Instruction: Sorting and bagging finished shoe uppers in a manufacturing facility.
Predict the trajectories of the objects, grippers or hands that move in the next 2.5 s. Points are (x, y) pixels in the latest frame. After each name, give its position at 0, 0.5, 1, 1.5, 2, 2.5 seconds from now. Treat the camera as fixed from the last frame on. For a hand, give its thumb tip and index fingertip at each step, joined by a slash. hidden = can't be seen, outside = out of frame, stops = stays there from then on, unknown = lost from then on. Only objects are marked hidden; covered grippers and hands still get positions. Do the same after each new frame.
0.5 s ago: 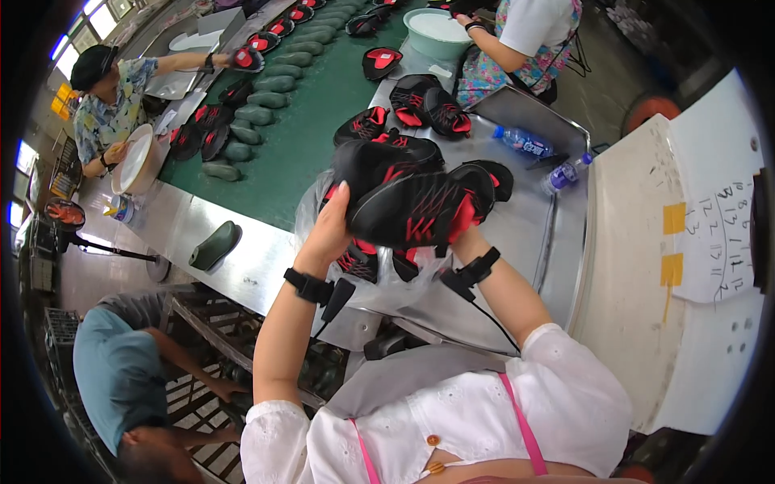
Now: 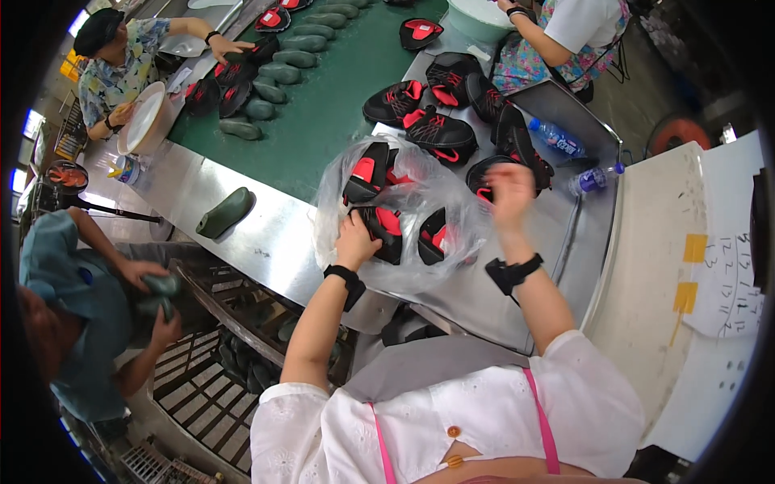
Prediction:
black and red shoe upper: (432, 236) (427, 234) (457, 225) (473, 229) (471, 189) (547, 194)
black and red shoe upper: (380, 232) (375, 240) (386, 237) (434, 262) hidden hidden
black and red shoe upper: (367, 172) (367, 172) (367, 172) (367, 172) (363, 193) (361, 209)
left hand: (378, 244)/(355, 214) (366, 261)/(344, 241) (374, 254)/(361, 234) (423, 270)/(435, 246) (396, 220)/(380, 207) (331, 233)/(344, 212)
right hand: (494, 186)/(495, 179) (450, 221)/(444, 227) (486, 216)/(491, 219) (498, 217)/(496, 212) (513, 195)/(515, 198) (575, 200)/(568, 174)

